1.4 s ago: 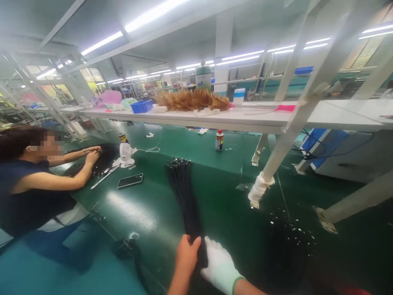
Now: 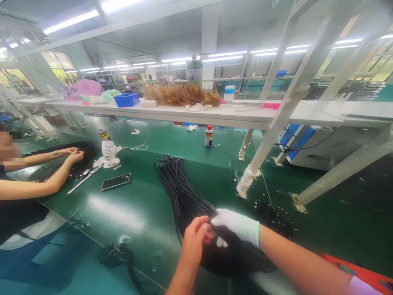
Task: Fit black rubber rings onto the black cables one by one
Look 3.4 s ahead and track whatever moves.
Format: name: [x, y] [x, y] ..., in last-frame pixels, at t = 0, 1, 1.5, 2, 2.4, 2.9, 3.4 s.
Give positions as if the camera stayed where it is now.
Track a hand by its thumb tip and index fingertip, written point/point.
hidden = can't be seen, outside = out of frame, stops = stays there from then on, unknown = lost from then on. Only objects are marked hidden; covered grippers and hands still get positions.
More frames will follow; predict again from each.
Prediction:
large bundle of black cables: [215, 246] [222, 232] [223, 229] [204, 221] stops
small bunch of black cables: hidden hidden hidden [257, 195] [254, 169] [217, 161] [251, 213]
left hand: [203, 225]/[205, 221] [222, 195]/[231, 191] [217, 227]/[229, 208] [256, 201]/[255, 201] [267, 180]/[258, 177] [222, 174]/[211, 173] [184, 216]/[189, 227]
right hand: [213, 222]/[215, 223] [239, 196]/[236, 201] [268, 210]/[264, 214] [230, 239]/[233, 219] [227, 242]/[229, 222] [261, 217]/[240, 201] [298, 169]/[301, 175]

